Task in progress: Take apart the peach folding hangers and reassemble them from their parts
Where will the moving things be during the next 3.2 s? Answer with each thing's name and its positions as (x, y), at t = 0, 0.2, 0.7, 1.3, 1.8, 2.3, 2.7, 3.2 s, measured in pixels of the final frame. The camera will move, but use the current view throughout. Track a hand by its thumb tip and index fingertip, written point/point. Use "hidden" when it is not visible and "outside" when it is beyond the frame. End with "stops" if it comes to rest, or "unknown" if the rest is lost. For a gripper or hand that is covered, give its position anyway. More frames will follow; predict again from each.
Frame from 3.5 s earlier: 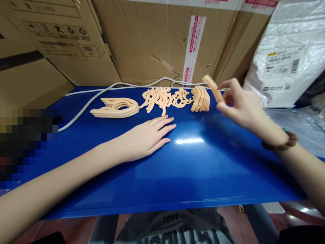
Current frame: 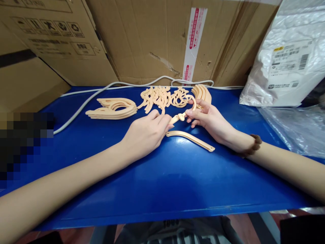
peach curved hanger arm: (173, 121) (172, 120) (173, 123) (161, 126) stops
left hand: (172, 125)/(165, 126) (172, 125)/(165, 125) (174, 127)/(169, 130) stops

